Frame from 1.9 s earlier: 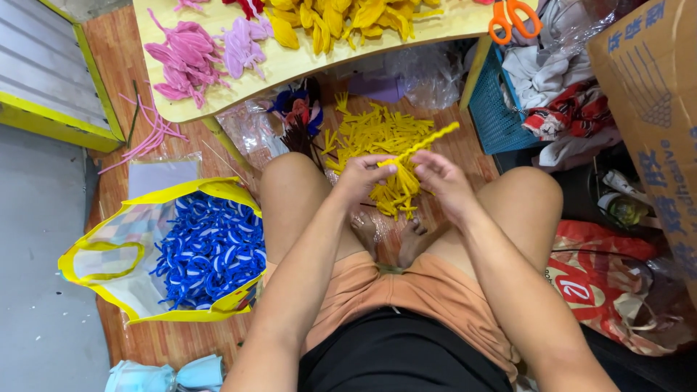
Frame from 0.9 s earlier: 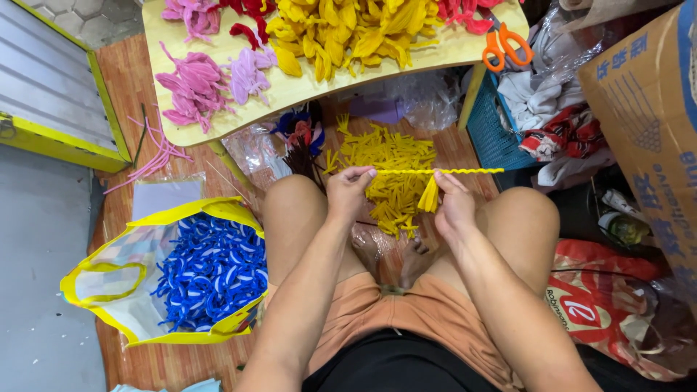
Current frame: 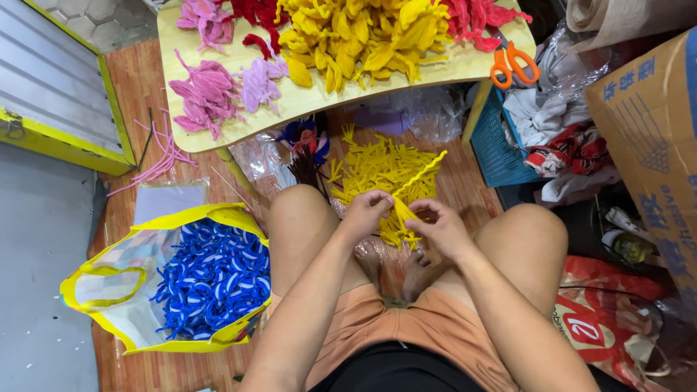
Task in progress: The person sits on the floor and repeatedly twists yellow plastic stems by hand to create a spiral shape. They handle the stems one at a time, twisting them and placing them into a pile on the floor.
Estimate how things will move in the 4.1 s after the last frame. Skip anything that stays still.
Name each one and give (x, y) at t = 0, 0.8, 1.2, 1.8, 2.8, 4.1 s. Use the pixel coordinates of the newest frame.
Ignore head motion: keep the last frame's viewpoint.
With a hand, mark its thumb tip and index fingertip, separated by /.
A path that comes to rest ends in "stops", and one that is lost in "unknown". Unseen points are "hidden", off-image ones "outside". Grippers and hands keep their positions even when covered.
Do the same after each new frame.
right hand: (405, 222)/(410, 204) (409, 221)/(405, 215) (410, 213)/(411, 206) (410, 215)/(415, 215) (399, 233)/(401, 215) (405, 216)/(407, 203)

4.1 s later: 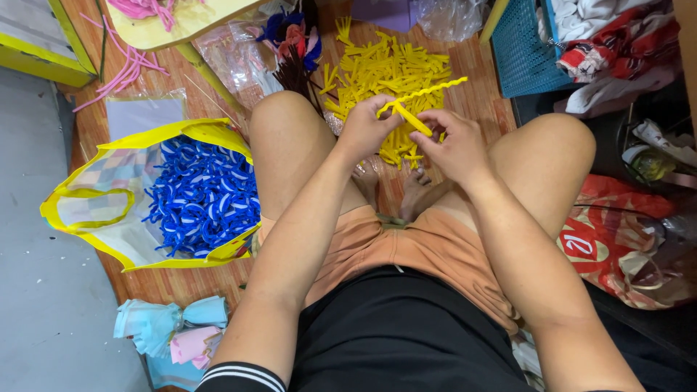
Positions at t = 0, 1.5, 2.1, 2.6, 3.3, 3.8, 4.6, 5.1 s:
yellow twisted pipe-cleaner stem with strands: (404, 110) (420, 113) (403, 103) (401, 103) (405, 109) (406, 110) (412, 107) (412, 107)
left hand: (405, 117)/(405, 105) (410, 115)/(412, 115) (393, 96)/(397, 97) (391, 96)/(394, 97) (399, 101)/(401, 102) (409, 126)/(401, 115) (404, 113)/(407, 114) (403, 123)/(405, 119)
right hand: (415, 131)/(419, 115) (443, 103)/(442, 109) (420, 111)/(419, 117) (418, 116)/(420, 112) (408, 131)/(407, 128) (414, 128)/(412, 126) (411, 126)/(413, 124) (408, 127)/(409, 125)

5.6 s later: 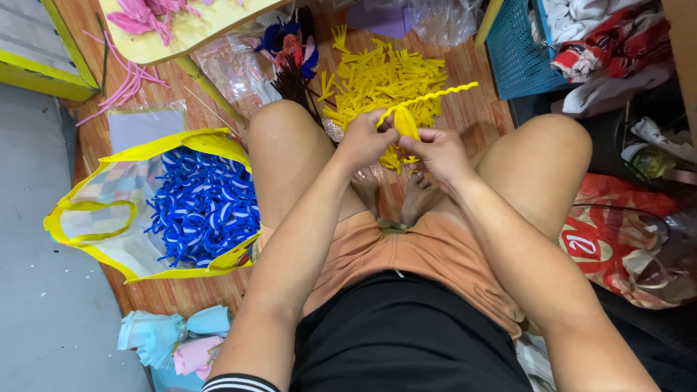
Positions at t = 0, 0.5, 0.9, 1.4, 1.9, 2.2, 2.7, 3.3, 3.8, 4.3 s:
left hand: (394, 134)/(393, 131) (401, 132)/(402, 129) (408, 130)/(416, 109) (410, 129)/(419, 114) (395, 105)/(386, 98) (404, 122)/(402, 113) (408, 125)/(395, 114) (410, 133)/(428, 116) (412, 138)/(430, 123) (409, 129)/(424, 111)
right hand: (399, 139)/(400, 134) (403, 131)/(400, 130) (409, 130)/(405, 129) (408, 132)/(403, 134) (397, 140)/(395, 142) (409, 128)/(406, 131) (413, 127)/(408, 127) (407, 131)/(405, 131) (463, 100)/(474, 75) (429, 118)/(419, 115)

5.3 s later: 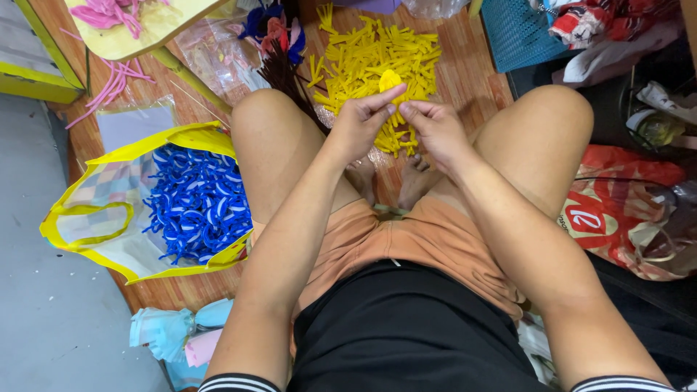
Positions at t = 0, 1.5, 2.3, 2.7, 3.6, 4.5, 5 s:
yellow twisted pipe-cleaner stem with strands: (392, 91) (388, 110) (394, 98) (385, 111) (397, 85) (393, 81) (387, 93)
left hand: (394, 108)/(405, 83) (381, 84)/(390, 77) (375, 82)/(381, 61) (379, 87)/(377, 93) (388, 107)/(402, 70) (386, 104)/(398, 64) (387, 94)/(382, 68)
right hand: (399, 103)/(393, 102) (394, 123)/(393, 132) (399, 113)/(392, 112) (390, 120)/(383, 122) (392, 114)/(411, 81) (411, 90)/(415, 80) (400, 105)/(406, 91)

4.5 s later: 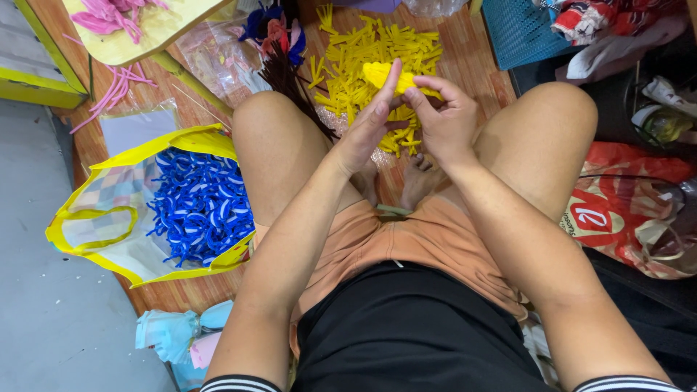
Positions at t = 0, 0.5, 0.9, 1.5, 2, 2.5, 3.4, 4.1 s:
yellow twisted pipe-cleaner stem with strands: (392, 79) (387, 91) (387, 94) (386, 96) (387, 95) (386, 92) (383, 86) (384, 107)
left hand: (385, 103)/(397, 62) (386, 93)/(381, 67) (394, 104)/(398, 91) (394, 111)/(400, 91) (394, 108)/(399, 90) (395, 100)/(399, 74) (393, 96)/(390, 70) (388, 105)/(384, 92)
right hand: (410, 89)/(415, 78) (400, 104)/(406, 89) (402, 100)/(409, 90) (403, 104)/(411, 95) (400, 102)/(410, 90) (403, 97)/(409, 87) (400, 96)/(404, 80) (396, 107)/(399, 94)

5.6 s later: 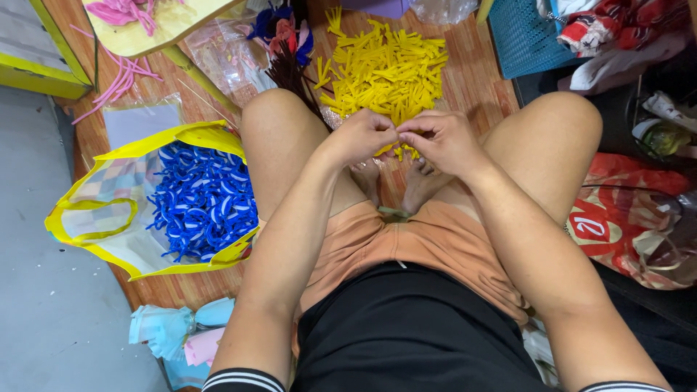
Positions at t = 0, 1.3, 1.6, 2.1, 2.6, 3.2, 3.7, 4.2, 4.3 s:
yellow twisted pipe-cleaner stem with strands: (390, 144) (403, 126) (395, 115) (410, 125) (405, 127) (406, 130) (408, 133) (406, 134) (404, 129)
left hand: (400, 137)/(393, 149) (398, 132)/(407, 136) (394, 117)/(394, 119) (402, 131)/(412, 133) (406, 133)/(406, 140) (406, 133)/(409, 135) (402, 134)/(402, 143) (403, 138)/(407, 141) (408, 135)/(409, 131)
right hand: (400, 135)/(396, 128) (412, 126)/(402, 116) (404, 126)/(405, 129) (413, 131)/(408, 121) (419, 123)/(416, 126) (416, 128)/(410, 126) (420, 141)/(412, 131) (413, 134)/(409, 138) (412, 133)/(409, 136)

